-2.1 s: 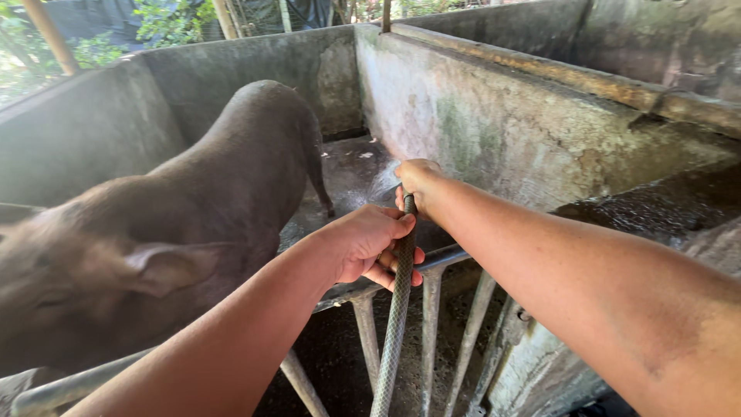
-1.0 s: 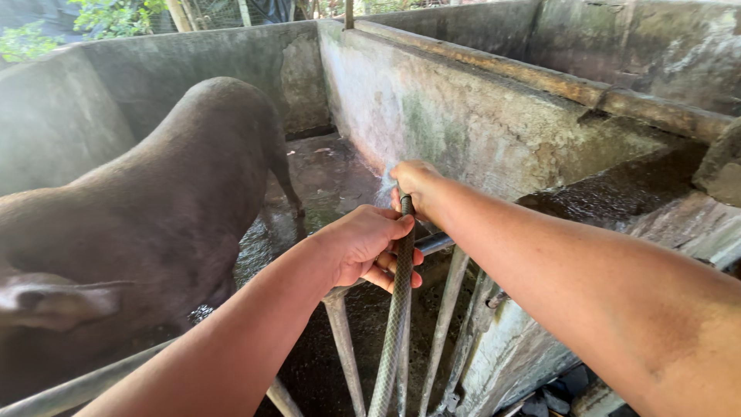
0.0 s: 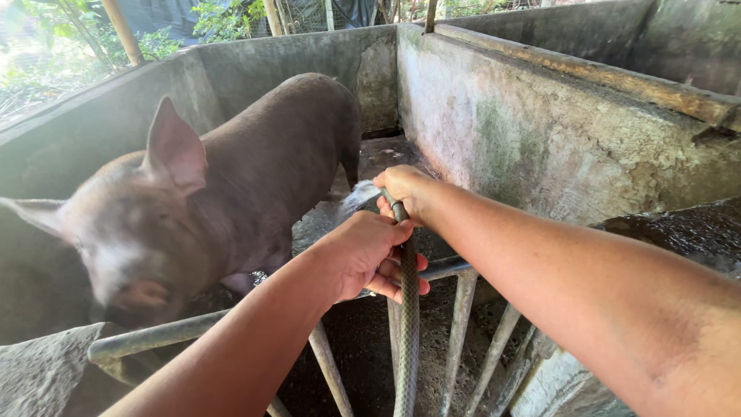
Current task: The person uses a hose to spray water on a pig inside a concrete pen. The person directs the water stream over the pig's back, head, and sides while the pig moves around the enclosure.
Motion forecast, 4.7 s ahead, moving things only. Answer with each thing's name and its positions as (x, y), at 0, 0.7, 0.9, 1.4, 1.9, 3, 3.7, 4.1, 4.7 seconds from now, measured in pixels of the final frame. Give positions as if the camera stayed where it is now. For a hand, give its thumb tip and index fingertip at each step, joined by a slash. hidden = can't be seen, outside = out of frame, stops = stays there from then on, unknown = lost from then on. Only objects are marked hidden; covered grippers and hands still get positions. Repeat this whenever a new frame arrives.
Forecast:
green braided garden hose: (410, 301) (476, 287) (477, 285) (473, 271) (469, 268) (456, 272) (472, 295) (459, 296) (415, 297)
left hand: (406, 222)/(417, 233) (495, 193)/(498, 207) (497, 186)/(500, 201) (490, 172)/(496, 186) (488, 171)/(493, 182) (463, 178)/(470, 192) (464, 212)/(466, 220) (437, 238)/(444, 250) (387, 248)/(390, 251)
right hand: (376, 179)/(381, 192) (464, 134)/(464, 145) (467, 126)/(467, 136) (460, 106)/(462, 107) (462, 95)/(463, 90) (433, 110)/(431, 107) (417, 164)/(421, 174) (362, 201)/(371, 212) (308, 211)/(318, 221)

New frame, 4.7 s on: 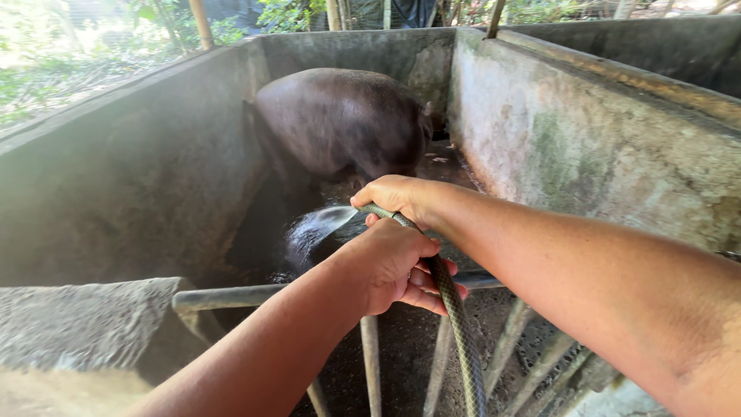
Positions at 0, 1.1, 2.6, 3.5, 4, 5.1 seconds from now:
green braided garden hose: (450, 298) (451, 287) (521, 307) (449, 278) (411, 276) (349, 310)
left hand: (430, 245)/(431, 248) (458, 233)/(454, 231) (543, 257)/(539, 255) (459, 226)/(454, 224) (410, 221)/(410, 212) (335, 238)/(344, 225)
right hand: (354, 201)/(362, 211) (402, 146)/(404, 144) (481, 156)/(481, 154) (394, 129)/(395, 128) (353, 127)/(356, 125) (279, 131)/(283, 129)

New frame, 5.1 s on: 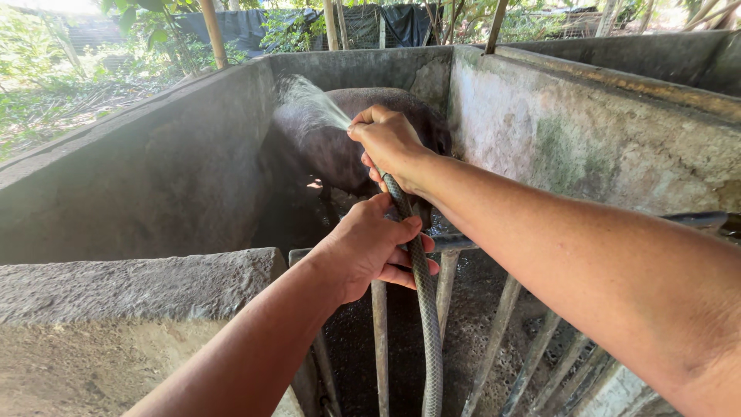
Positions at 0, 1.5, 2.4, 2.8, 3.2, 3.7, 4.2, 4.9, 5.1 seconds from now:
green braided garden hose: (425, 290) (464, 299) (487, 315) (504, 310) (510, 281) (503, 246) (503, 258) (532, 279) (525, 269)
left hand: (420, 219)/(420, 210) (464, 234)/(462, 231) (495, 258)/(492, 248) (510, 259)/(506, 254) (513, 226)/(507, 221) (506, 174)/(497, 166) (505, 196)/(492, 191) (546, 231)/(528, 219) (538, 208)/(522, 201)
right hand: (350, 129)/(350, 128) (396, 158)/(398, 160) (430, 170)/(429, 170) (432, 177)/(431, 176) (429, 150)/(426, 151) (419, 88)/(414, 90) (415, 119)/(411, 122) (447, 146)/(441, 148) (440, 122)/(434, 126)

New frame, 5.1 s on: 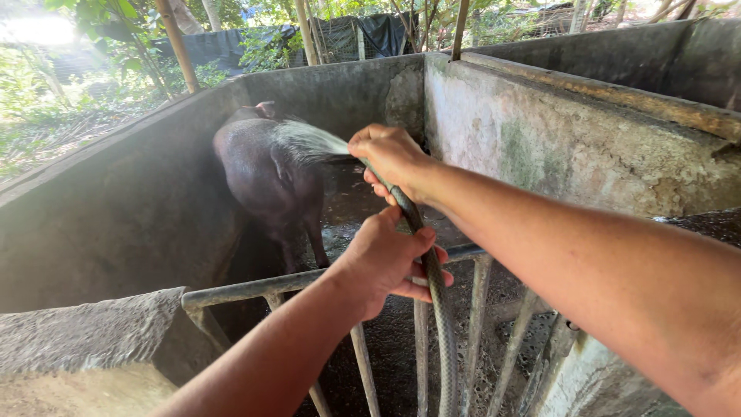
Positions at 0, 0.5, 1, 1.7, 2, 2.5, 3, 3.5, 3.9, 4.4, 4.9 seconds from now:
green braided garden hose: (437, 287) (417, 263) (411, 250) (406, 240) (406, 241) (404, 244) (403, 252) (400, 257) (405, 268) (407, 285) (407, 298)
left hand: (434, 229)/(428, 221) (410, 195)/(403, 189) (401, 173)/(398, 171) (395, 157)/(395, 157) (396, 159)/(396, 159) (394, 161)/(393, 161) (392, 173)/(391, 170) (390, 181)/(386, 178) (382, 187)/(385, 194) (389, 221)/(391, 224) (395, 241)/(396, 242)
right hand: (352, 147)/(350, 150) (328, 109)/(326, 112) (323, 88)/(321, 89) (325, 70)/(320, 73) (331, 72)/(327, 73) (327, 75)/(323, 76) (322, 89)/(320, 91) (319, 97)/(317, 99) (316, 127)/(314, 128) (319, 161)/(318, 164) (335, 174)/(333, 175)

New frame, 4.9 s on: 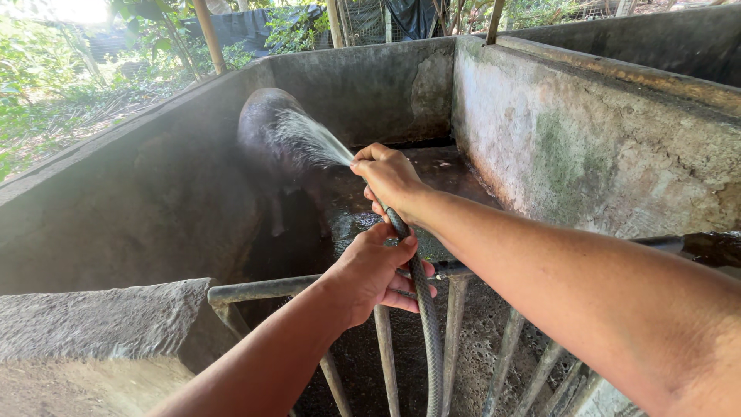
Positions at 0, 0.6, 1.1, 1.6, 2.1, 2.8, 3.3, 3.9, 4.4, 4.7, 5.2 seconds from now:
green braided garden hose: (425, 295) (435, 299) (447, 305) (441, 307) (459, 312) (459, 313) (447, 309) (455, 321) (481, 288) (486, 280) (483, 271)
left hand: (415, 237)/(415, 237) (425, 243)/(426, 243) (434, 251)/(439, 256) (427, 254)/(432, 260) (447, 259)/(453, 266) (460, 265)/(459, 267) (445, 261)/(445, 263) (454, 264)/(457, 267) (482, 231)/(483, 241) (485, 222)/(488, 235) (473, 213)/(480, 219)
right hand: (354, 163)/(351, 164) (359, 171)/(357, 173) (369, 190)/(368, 192) (355, 197)/(353, 200) (385, 200)/(385, 201) (404, 182)/(402, 184) (394, 171)/(393, 172) (407, 177)/(407, 176) (435, 165)/(433, 166) (437, 161)/(435, 164) (430, 158)/(428, 161)

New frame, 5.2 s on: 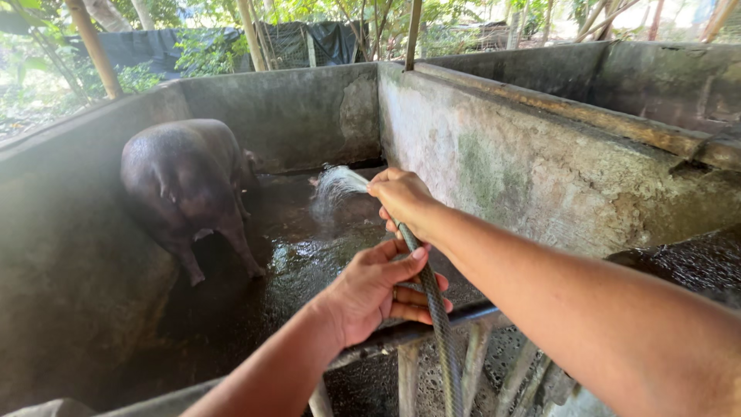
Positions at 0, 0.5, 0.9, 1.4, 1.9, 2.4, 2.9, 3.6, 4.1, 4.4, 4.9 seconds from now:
green braided garden hose: (437, 308) (449, 310) (463, 311) (461, 311) (459, 316) (454, 314) (455, 318) (458, 321) (461, 322) (461, 322) (453, 320)
left hand: (422, 250)/(429, 254) (432, 258)/(441, 266) (441, 258)/(448, 264) (442, 258)/(449, 264) (431, 261)/(442, 272) (421, 261)/(436, 273) (423, 261)/(435, 275) (432, 266)/(441, 277) (437, 269)/(446, 278) (436, 269)/(445, 278) (430, 267)/(434, 269)
right hand: (370, 186)/(369, 189) (385, 197)/(385, 196) (391, 198)/(390, 198) (389, 196)/(389, 197) (374, 216)/(375, 217) (360, 242)/(360, 245) (372, 243)/(380, 253) (396, 233)/(403, 243) (401, 234)/(405, 242) (402, 232)/(406, 239) (386, 223)/(387, 224)

